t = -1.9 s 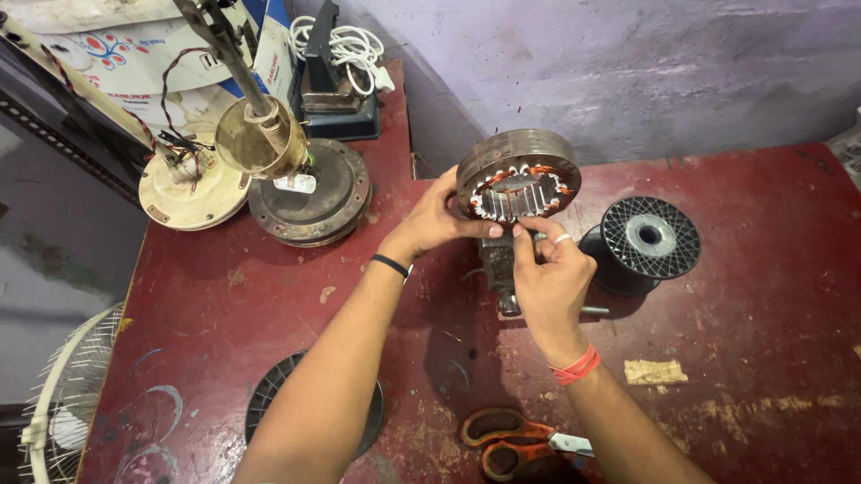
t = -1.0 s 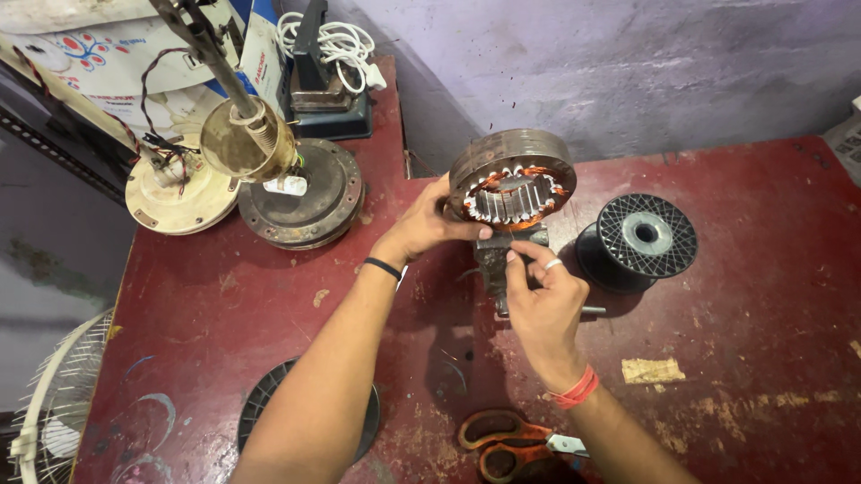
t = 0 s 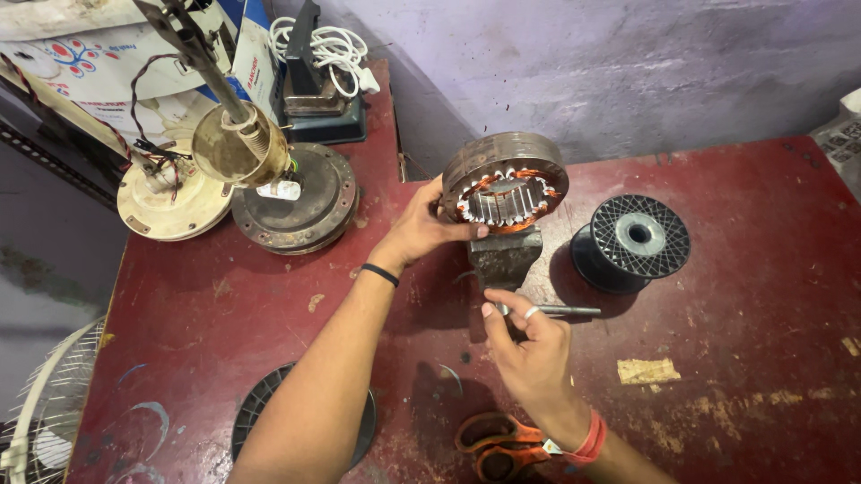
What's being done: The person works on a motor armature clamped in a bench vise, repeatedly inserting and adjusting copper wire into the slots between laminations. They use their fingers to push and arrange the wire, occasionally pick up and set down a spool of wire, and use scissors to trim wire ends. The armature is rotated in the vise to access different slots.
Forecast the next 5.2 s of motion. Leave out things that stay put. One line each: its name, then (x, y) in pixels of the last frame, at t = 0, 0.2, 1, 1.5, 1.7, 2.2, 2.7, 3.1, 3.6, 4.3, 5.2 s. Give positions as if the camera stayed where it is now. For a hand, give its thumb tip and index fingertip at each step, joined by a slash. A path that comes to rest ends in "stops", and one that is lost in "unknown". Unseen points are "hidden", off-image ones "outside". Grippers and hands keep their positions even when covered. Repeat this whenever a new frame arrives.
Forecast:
thin copper wire strand: (486, 293) (467, 275) (489, 244) (486, 238) (487, 243) (489, 247) (488, 237) (488, 242) (512, 250) (492, 272) (477, 265)
left hand: (484, 235)/(483, 184) (485, 237)/(485, 190) (482, 236)/(477, 167) (481, 237)/(479, 167) (483, 237)/(478, 165) (483, 234)/(479, 167) (479, 235)/(479, 175) (482, 232)/(483, 183) (492, 242)/(488, 198) (490, 237)/(483, 197) (480, 239)/(472, 190)
right hand: (488, 309)/(488, 291) (552, 287)/(558, 265) (500, 231)/(509, 173) (499, 222)/(509, 171) (500, 223)/(507, 179) (497, 231)/(504, 187) (501, 231)/(501, 185) (499, 240)/(497, 197) (540, 259)/(532, 255) (499, 278)/(495, 290) (498, 236)/(564, 147)

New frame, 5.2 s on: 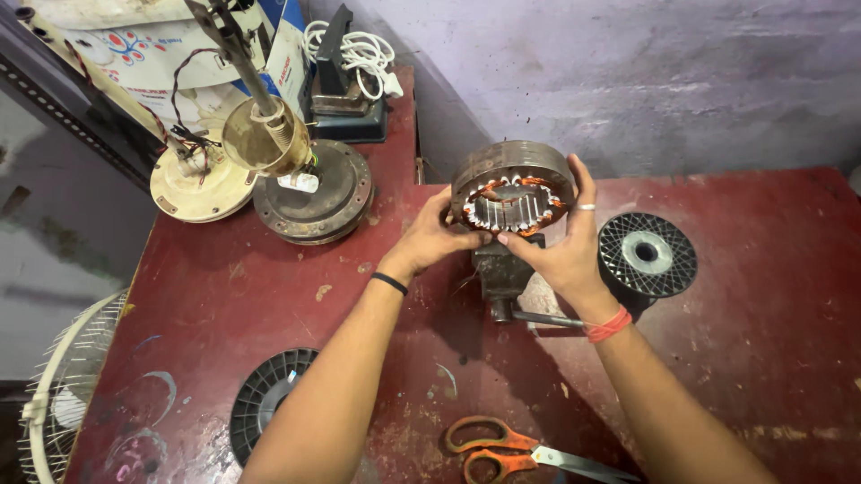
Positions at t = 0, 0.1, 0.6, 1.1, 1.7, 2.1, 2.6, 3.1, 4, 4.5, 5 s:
orange-handled scissors: (527, 453) (527, 453) (527, 453) (527, 453) (527, 453) (527, 453) (527, 453) (527, 453) (784, 208) (517, 85) (486, 101)
thin copper wire strand: (480, 263) (478, 268) (483, 271) (482, 271) (483, 271) (495, 241) (499, 242) hidden hidden hidden hidden
left hand: (486, 240)/(483, 192) (488, 241)/(486, 193) (486, 240)/(488, 192) (483, 238)/(484, 191) (487, 235)/(486, 195) (486, 233)/(490, 200) (496, 233)/(493, 194) (478, 266)/(449, 223) (528, 280)/(520, 257) (524, 260)/(518, 205) (522, 262)/(516, 201)
right hand: (502, 237)/(573, 155) (501, 236)/(568, 158) (504, 242)/(564, 155) (503, 239)/(511, 197) (503, 233)/(508, 197) (507, 239)/(509, 198) (512, 243)/(520, 204) (585, 307)/(592, 281) (792, 281)/(789, 289) (515, 129)/(514, 119) (499, 135)/(488, 133)

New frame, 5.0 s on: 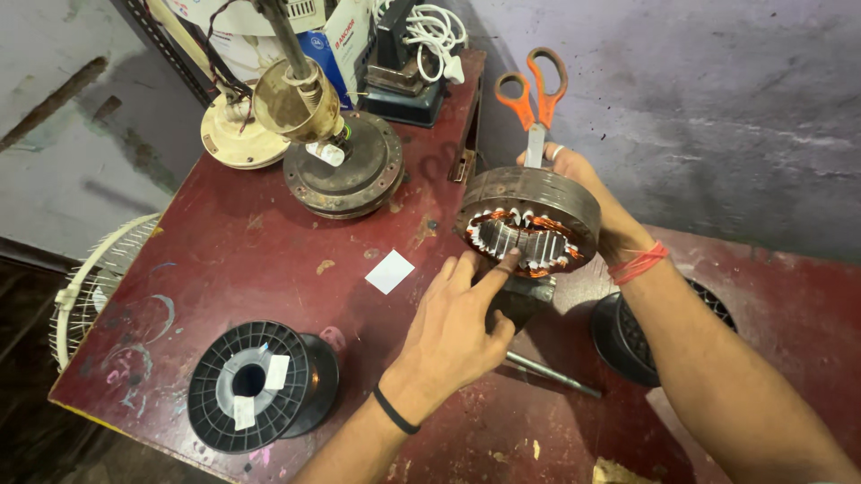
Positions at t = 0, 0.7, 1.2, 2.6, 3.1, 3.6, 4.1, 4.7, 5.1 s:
orange-handled scissors: (535, 118) (530, 122) (522, 115) (571, 107) (583, 114) (612, 130) (610, 134) (603, 129) (601, 125)
left hand: (496, 320)/(511, 249) (512, 324)/(510, 240) (510, 325)/(508, 236) (493, 249)/(467, 215) (494, 241)/(473, 207) (493, 243)/(477, 216) (490, 245)/(477, 208) (492, 247)/(497, 187) (493, 249)/(494, 187)
right hand: (529, 164)/(519, 157) (524, 171)/(514, 160) (521, 180)/(508, 160) (531, 166)/(531, 163) (538, 170)/(542, 168) (543, 180)/(557, 178) (541, 181)/(553, 179) (546, 176)/(552, 173) (547, 178)/(551, 172)

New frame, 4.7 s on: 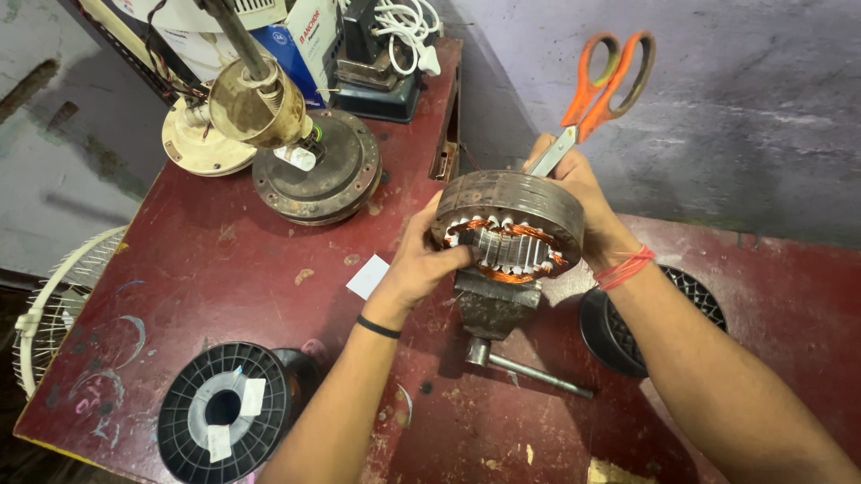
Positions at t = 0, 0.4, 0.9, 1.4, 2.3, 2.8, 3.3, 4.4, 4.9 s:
orange-handled scissors: (583, 121) (581, 117) (577, 114) (573, 113) (612, 382) outside stops
left hand: (473, 253)/(475, 189) (474, 255)/(472, 188) (474, 255)/(473, 191) (476, 254)/(468, 187) (467, 259)/(481, 208) (469, 272)/(476, 234) (469, 268)/(475, 228) (469, 278)/(470, 212) (472, 281)/(476, 229)
right hand: (525, 175)/(532, 171) (527, 177)/(531, 171) (527, 174)/(532, 166) (526, 177)/(529, 167) (587, 466)/(582, 456) (542, 423)/(572, 380) (476, 285)/(491, 239) (477, 290)/(487, 247) (484, 289)/(504, 242)

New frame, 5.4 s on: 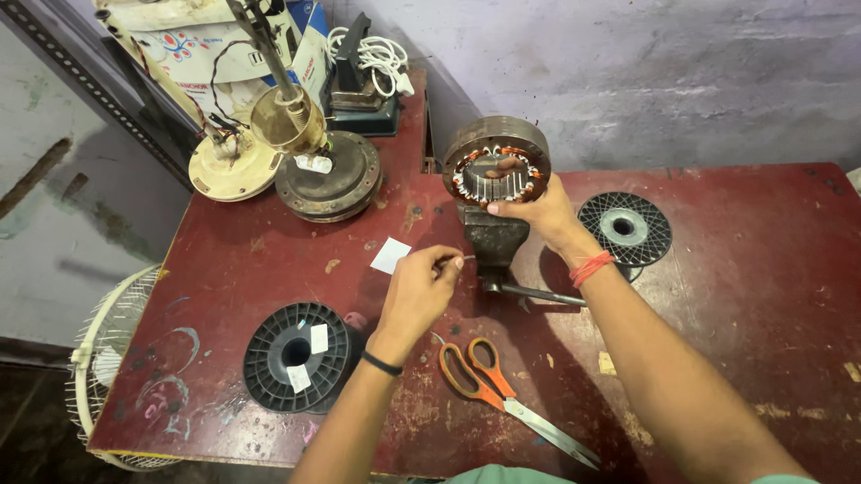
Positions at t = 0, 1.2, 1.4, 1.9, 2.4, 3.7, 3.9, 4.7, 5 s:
thin copper wire strand: (467, 257) (490, 210) (488, 206) (483, 206) (469, 214) (449, 231) (446, 232) (468, 202) (467, 203)
left hand: (457, 260)/(456, 257) (473, 216)/(481, 200) (472, 220)/(478, 209) (473, 219)/(477, 208) (475, 198)/(447, 131) (474, 195)/(471, 152) (468, 197)/(469, 154) (465, 206)/(467, 166) (466, 208)/(465, 160)
right hand: (494, 210)/(501, 169) (506, 229)/(508, 209) (496, 215)/(494, 198) (489, 213)/(488, 207) (537, 184)/(579, 122) (492, 204)/(499, 171) (491, 194)/(511, 152) (451, 230)/(477, 187) (444, 233)/(467, 194)

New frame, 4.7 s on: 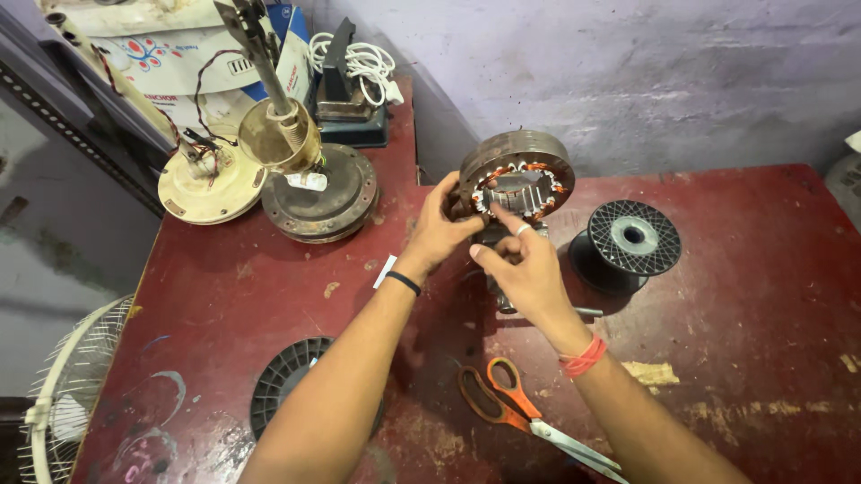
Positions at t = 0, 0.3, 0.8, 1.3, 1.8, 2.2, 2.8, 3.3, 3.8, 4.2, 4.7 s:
thin copper wire strand: (487, 219) (486, 220) (483, 230) (493, 223) (489, 223) (477, 251) (470, 259) (464, 258) (466, 270) (468, 281) (470, 294)
left hand: (482, 222)/(481, 181) (483, 224)/(477, 173) (479, 220)/(474, 174) (483, 218)/(469, 171) (481, 221)/(470, 172) (484, 220)/(474, 172) (491, 225)/(474, 172) (484, 220)/(482, 171) (500, 215)/(495, 165) (424, 312)/(402, 257) (462, 372)/(460, 344)
right hand: (476, 250)/(496, 203) (470, 255)/(487, 211) (525, 228)/(558, 199) (504, 221)/(505, 179) (503, 219)/(509, 184) (504, 220)/(512, 185) (506, 222)/(513, 183) (508, 223)/(511, 186) (512, 222)/(513, 177) (561, 271)/(558, 260) (475, 269)/(470, 285)

